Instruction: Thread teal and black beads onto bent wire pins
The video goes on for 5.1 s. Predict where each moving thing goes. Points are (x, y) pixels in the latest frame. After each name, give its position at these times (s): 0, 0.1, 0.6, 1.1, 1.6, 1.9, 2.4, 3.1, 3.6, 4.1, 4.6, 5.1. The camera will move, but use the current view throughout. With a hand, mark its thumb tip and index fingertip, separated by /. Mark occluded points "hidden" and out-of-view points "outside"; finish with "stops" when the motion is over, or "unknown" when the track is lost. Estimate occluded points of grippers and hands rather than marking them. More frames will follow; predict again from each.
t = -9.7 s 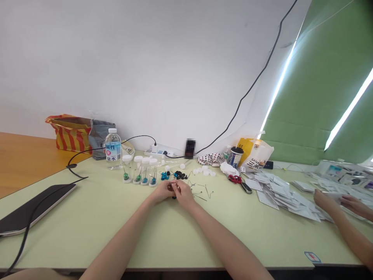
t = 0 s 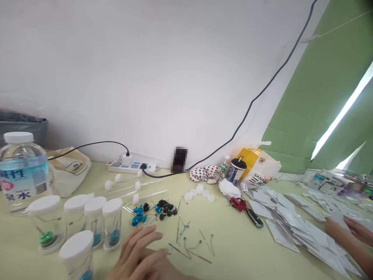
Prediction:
teal bead: hidden hidden hidden hidden hidden hidden (149, 227) (148, 232) (150, 243) stops
right hand: (131, 279)/(127, 249) (148, 265)/(137, 254) (167, 198)/(164, 194) (160, 214)/(157, 209) (173, 226)/(169, 220) (163, 220)/(159, 215) (159, 219)/(158, 216) (171, 213)/(167, 215) (165, 218)/(164, 218) (165, 218)/(164, 220) (165, 218)/(165, 220) (161, 223)/(158, 224)

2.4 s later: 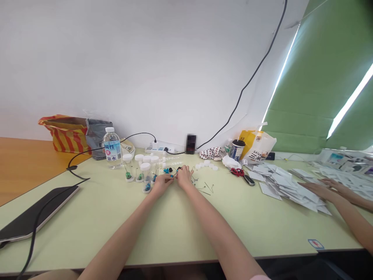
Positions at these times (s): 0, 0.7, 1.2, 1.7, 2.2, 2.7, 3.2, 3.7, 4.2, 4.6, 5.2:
right hand: (178, 175)/(178, 175) (185, 171)/(182, 172) (180, 168)/(180, 170) (180, 169)/(180, 171) (181, 170)/(181, 172) (178, 171)/(177, 173) (183, 171)/(182, 171) (185, 187)/(185, 187) (209, 172)/(204, 169) (214, 177)/(211, 177) (199, 181)/(196, 181)

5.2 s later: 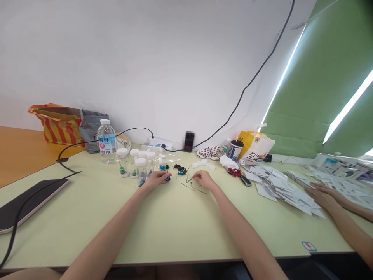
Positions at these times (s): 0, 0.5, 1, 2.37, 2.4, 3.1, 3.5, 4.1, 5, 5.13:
left hand: (170, 174)/(171, 176) (170, 175)/(171, 176) (170, 174)/(172, 176) (170, 178)/(173, 175) (170, 178)/(173, 176) (172, 181)/(174, 177) stops
right hand: (196, 179)/(192, 179) (194, 181)/(189, 180) (193, 181)/(188, 181) (181, 177)/(176, 177) (180, 178)/(176, 177) (177, 180)/(172, 179) (178, 179)/(173, 178) (177, 180)/(172, 179) (179, 178)/(177, 179) (180, 178)/(177, 179)

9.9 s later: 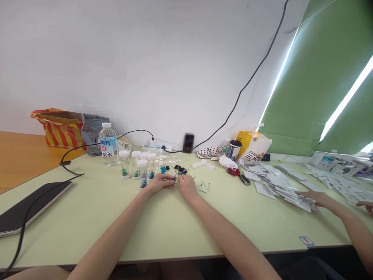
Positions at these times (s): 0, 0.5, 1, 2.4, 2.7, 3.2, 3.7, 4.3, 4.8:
teal bead: hidden hidden hidden (185, 173) (184, 173) (179, 176) (181, 177) stops
left hand: (175, 182)/(176, 179) (175, 183)/(176, 180) (172, 178)/(174, 176) (172, 176)/(171, 176) (172, 177)/(172, 177) (173, 176)/(173, 176) (177, 178)/(175, 178) (175, 180)/(173, 179) (174, 180)/(172, 178)
right hand: (179, 180)/(178, 182) (180, 182)/(177, 184) (180, 182)/(179, 185) (189, 176)/(185, 172) (185, 176)/(184, 174) (178, 180)/(179, 177) (180, 181)/(181, 179) (181, 178)/(181, 177) (180, 178)/(180, 182)

